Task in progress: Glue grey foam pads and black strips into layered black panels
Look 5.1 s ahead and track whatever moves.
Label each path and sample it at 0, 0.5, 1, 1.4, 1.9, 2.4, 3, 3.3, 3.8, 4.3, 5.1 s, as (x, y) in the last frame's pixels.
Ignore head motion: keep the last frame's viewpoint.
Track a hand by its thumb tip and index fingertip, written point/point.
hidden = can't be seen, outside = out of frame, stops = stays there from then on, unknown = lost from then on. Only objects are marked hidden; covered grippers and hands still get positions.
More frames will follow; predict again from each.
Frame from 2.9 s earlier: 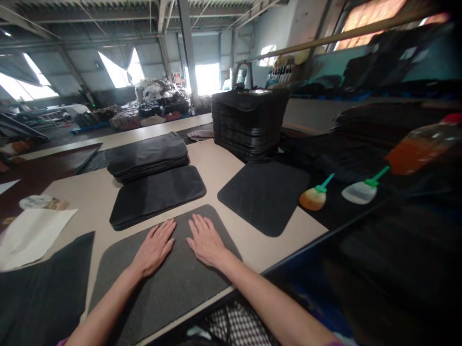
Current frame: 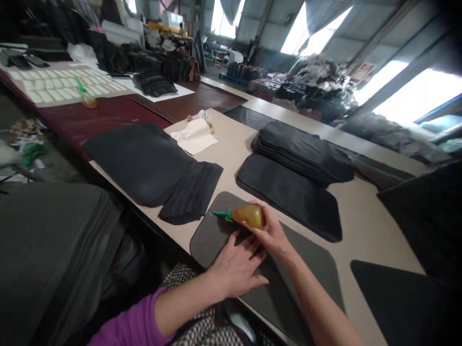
amber glue squeeze bottle with green nozzle: (246, 215) (255, 204) (298, 227) (357, 264) (454, 327) outside outside outside outside outside (267, 301)
left hand: (274, 283)/(270, 252) (274, 283)/(271, 253) (275, 283)/(273, 253) (271, 281)/(274, 256) (267, 278)/(275, 257) (267, 278)/(273, 257) (267, 278)/(272, 256) (268, 280)/(272, 256) (268, 281)/(272, 257) (234, 242)/(240, 236) (223, 244)/(231, 238)
right hand: (244, 221)/(250, 203) (251, 208)/(257, 195) (283, 228)/(293, 215) (331, 259)/(342, 245) (404, 310)/(425, 300) outside (421, 326)/(450, 328) outside outside outside/(332, 321) (243, 293)/(253, 267)

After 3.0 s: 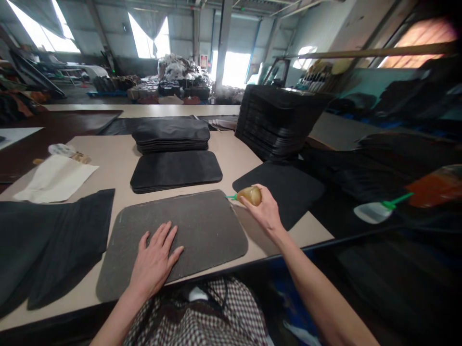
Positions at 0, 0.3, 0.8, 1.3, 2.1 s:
amber glue squeeze bottle with green nozzle: (249, 196) (263, 212) (293, 256) (190, 262) (133, 275)
left hand: (180, 247)/(178, 228) (180, 248)/(178, 228) (181, 248)/(178, 228) (132, 249)/(141, 238) (130, 259)/(139, 245)
right hand: (241, 197)/(251, 187) (255, 213)/(265, 202) (285, 257)/(294, 241) (188, 271)/(192, 241) (127, 289)/(125, 261)

